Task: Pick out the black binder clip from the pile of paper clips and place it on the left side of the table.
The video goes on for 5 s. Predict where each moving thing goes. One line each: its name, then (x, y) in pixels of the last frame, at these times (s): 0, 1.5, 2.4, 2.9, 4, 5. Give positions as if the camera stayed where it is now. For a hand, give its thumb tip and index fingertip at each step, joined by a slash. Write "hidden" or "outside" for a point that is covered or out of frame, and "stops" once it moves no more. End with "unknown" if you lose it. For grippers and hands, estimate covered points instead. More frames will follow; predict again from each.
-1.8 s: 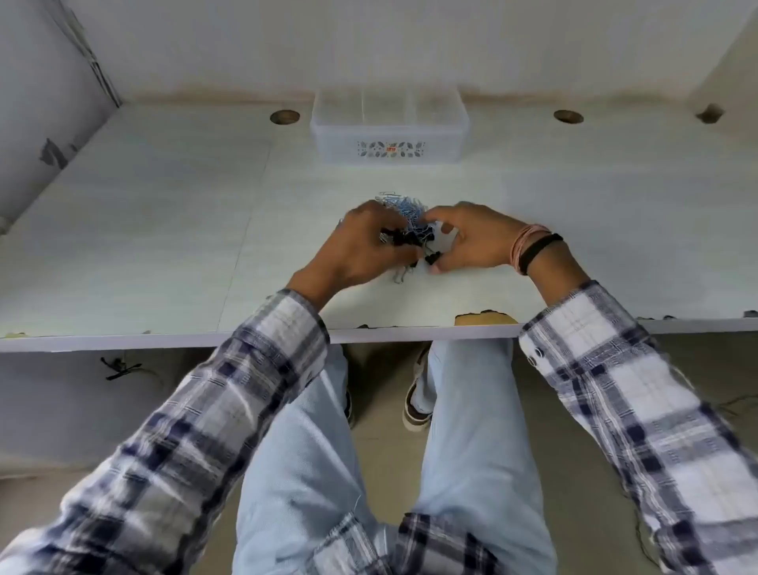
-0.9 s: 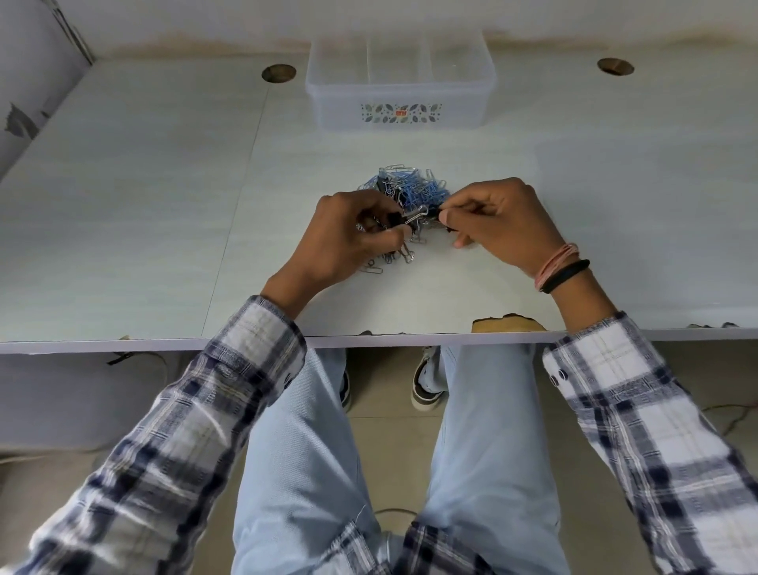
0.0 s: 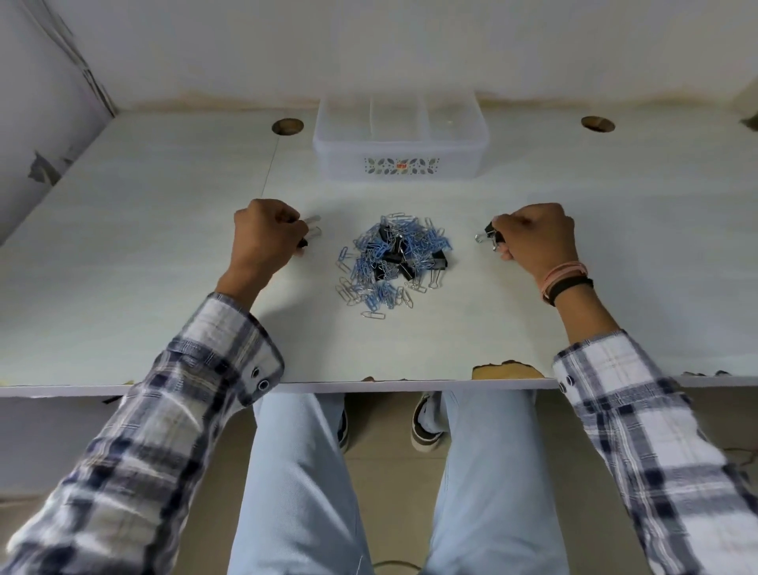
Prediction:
black binder clip: (302, 242) (274, 245) stops
black binder clip: (438, 261) (438, 261) (491, 256) (535, 218) (513, 259) (513, 259)
black binder clip: (406, 270) (406, 270) (391, 238) hidden hidden hidden
left hand: (297, 227)/(298, 225) (410, 223)/(410, 220) (408, 248)/(393, 231) (293, 238)/(280, 243) (359, 254)/(381, 236) (376, 258)/(378, 231)
right hand: (502, 221)/(497, 242) (480, 239)/(476, 237) (477, 266)/(478, 253) (518, 226)/(521, 217) (402, 260)/(396, 255) (431, 219)/(424, 212)

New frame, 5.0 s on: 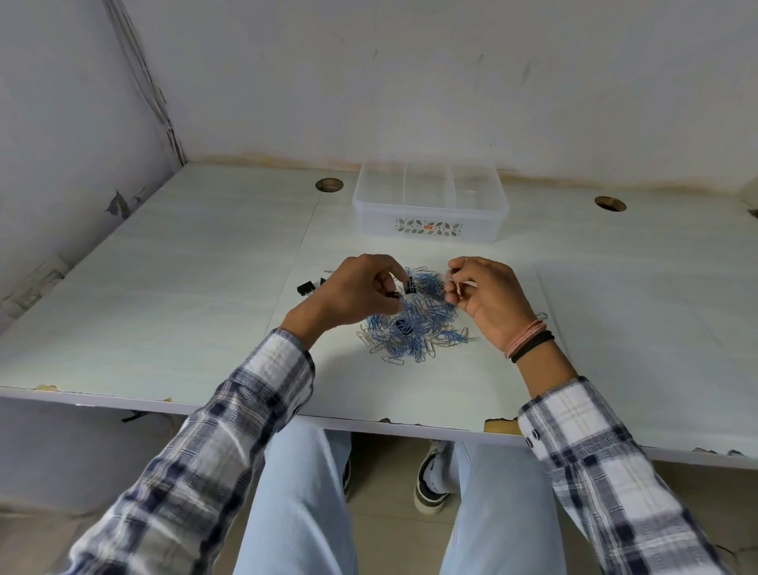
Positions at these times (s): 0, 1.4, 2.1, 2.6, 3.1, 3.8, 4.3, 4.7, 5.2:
black binder clip: hidden (382, 284) (373, 298) (346, 289) (341, 295) (324, 288) (326, 289) hidden hidden
black binder clip: (410, 286) (410, 286) (409, 284) (397, 278) (386, 292) (497, 275) (520, 290) hidden hidden
left hand: (400, 307)/(404, 283) (399, 302)/(398, 272) (388, 281)/(392, 282) (357, 279)/(361, 274) (353, 284)/(357, 278) (311, 272)/(329, 267) (312, 276)/(324, 265) (331, 283)/(334, 268) (399, 362)/(404, 278)
right hand: (453, 277)/(447, 270) (399, 329)/(400, 316) (423, 277)/(420, 264) (396, 266)/(403, 264) (387, 301)/(386, 284) (489, 266)/(485, 265) (518, 289)/(516, 280) (523, 292)/(516, 286) (431, 350)/(432, 285)

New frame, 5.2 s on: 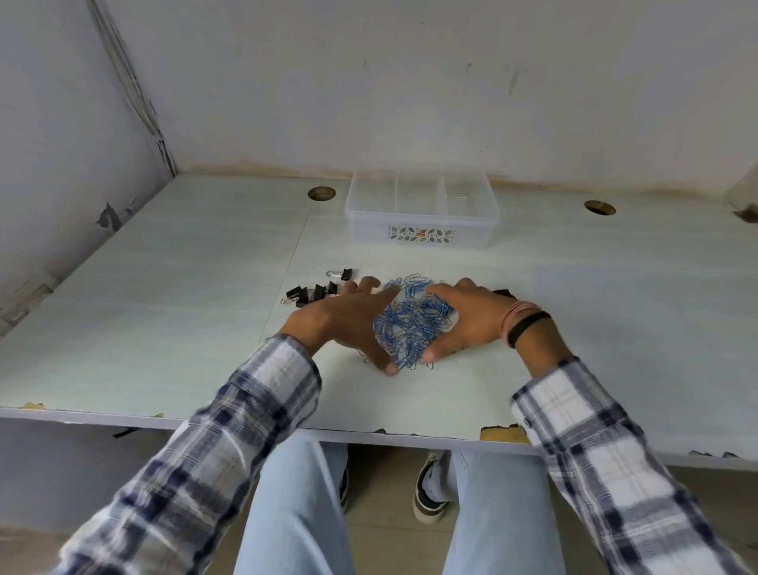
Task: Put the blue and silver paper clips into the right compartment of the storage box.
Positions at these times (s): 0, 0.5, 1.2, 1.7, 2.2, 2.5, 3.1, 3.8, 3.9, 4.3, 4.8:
bunch of blue and silver paper clips: (411, 320) (410, 308) (409, 320) (411, 318) (412, 300) (424, 274) (483, 163) (470, 195) (463, 218) stops
left hand: (394, 372)/(397, 286) (392, 321)/(396, 311) (393, 321)/(404, 298) (395, 331)/(403, 314) (398, 305)/(397, 294) (410, 277)/(408, 270) (468, 162)/(459, 158) (465, 188)/(465, 183) (465, 186)/(467, 183) (458, 179)/(457, 180) (362, 361)/(395, 273)
right hand: (425, 359)/(425, 293) (419, 316)/(418, 298) (428, 329)/(425, 297) (414, 339)/(412, 317) (428, 312)/(429, 296) (443, 285)/(441, 271) (501, 168)/(501, 165) (482, 181)/(486, 178) (486, 181)/(484, 177) (497, 195)/(490, 187) (426, 348)/(419, 280)

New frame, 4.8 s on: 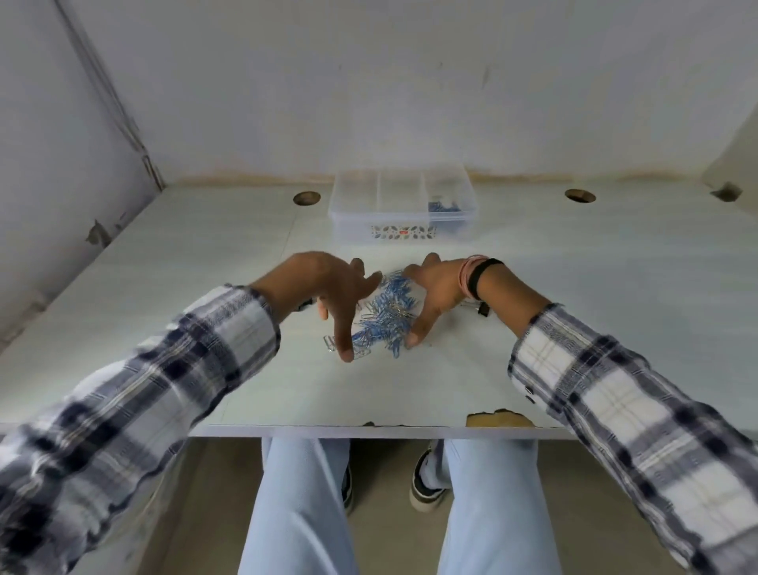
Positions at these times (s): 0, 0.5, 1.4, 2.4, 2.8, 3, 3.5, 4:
bunch of blue and silver paper clips: (386, 315) (385, 304) (389, 303) (453, 182) (454, 190) (451, 204) hidden hidden
left hand: (348, 358)/(379, 271) (371, 338)/(363, 289) (371, 305)/(371, 299) (443, 182)/(434, 181) (446, 189)/(444, 183) (443, 180)/(442, 181) (414, 230)/(409, 236) (374, 256)/(381, 261)
right hand: (410, 342)/(403, 277) (392, 329)/(401, 278) (402, 301)/(401, 294) (463, 183)/(467, 180) (457, 189)/(462, 191) (460, 188)/(463, 188) (459, 250)/(456, 253) (433, 278)/(420, 284)

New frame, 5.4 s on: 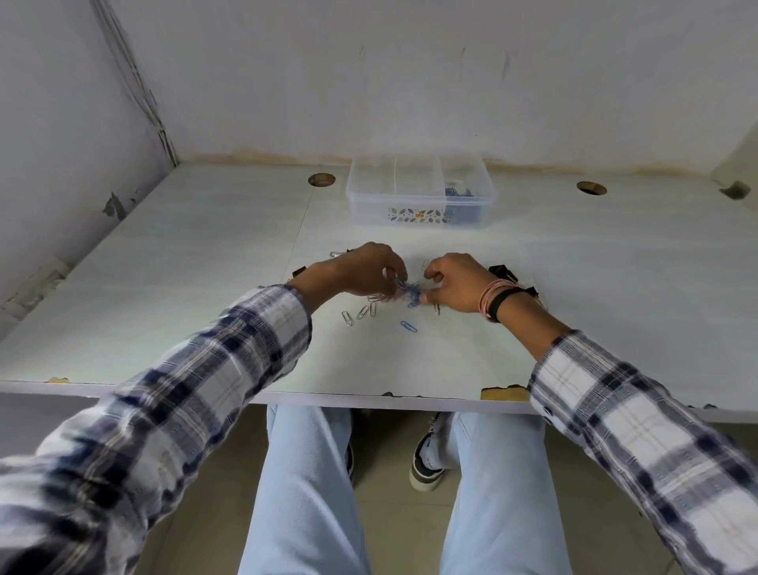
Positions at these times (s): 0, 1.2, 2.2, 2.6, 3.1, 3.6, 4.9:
small bunch of blue and silver paper clips: (407, 292) (411, 296) (383, 226) (389, 229) (394, 246) (408, 250) hidden
small bunch of blue and silver paper clips: hidden hidden (389, 298) (392, 300) (409, 289) (450, 265) hidden
left hand: (396, 296)/(403, 281) (392, 302)/(405, 285) (368, 240)/(369, 233) (377, 241)/(377, 236) (384, 258)/(383, 254) (401, 268)/(404, 263) unknown
right hand: (417, 301)/(427, 275) (412, 315)/(427, 289) (405, 296)/(382, 293) (382, 317)/(378, 293) (402, 298)/(407, 289) (441, 263)/(432, 257) (498, 143)/(494, 150)

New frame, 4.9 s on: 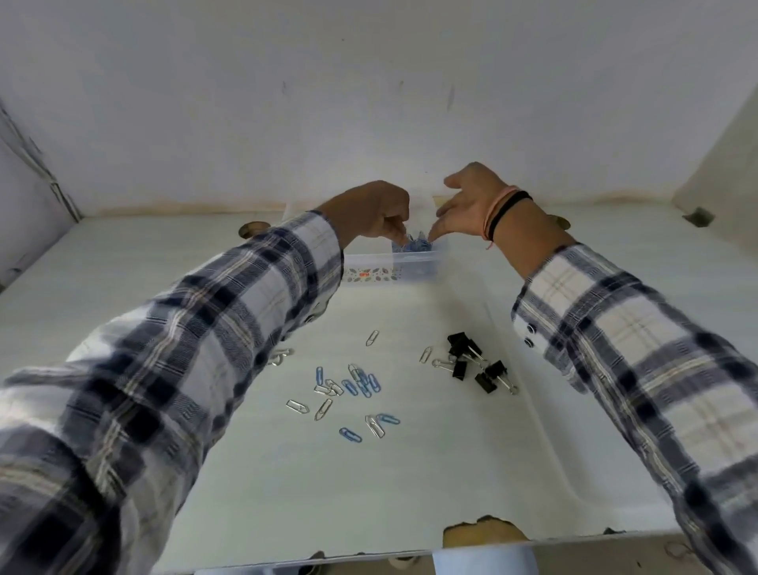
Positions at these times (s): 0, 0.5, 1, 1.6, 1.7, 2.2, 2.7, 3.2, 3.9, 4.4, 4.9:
few blue and silver paper clips: (359, 383) (359, 383) (359, 383) (359, 383) (359, 383) (351, 391) (340, 382) (358, 359) (419, 337) (430, 342) hidden
right hand: (447, 189)/(444, 194) (433, 283)/(430, 280) (402, 347)/(401, 349) (448, 369)/(436, 365) (428, 359)/(417, 356) (351, 446)/(367, 387) (318, 406)/(325, 376) (351, 369)/(349, 365) (405, 335)/(392, 336) (420, 339)/(412, 345) (410, 389)/(430, 372)

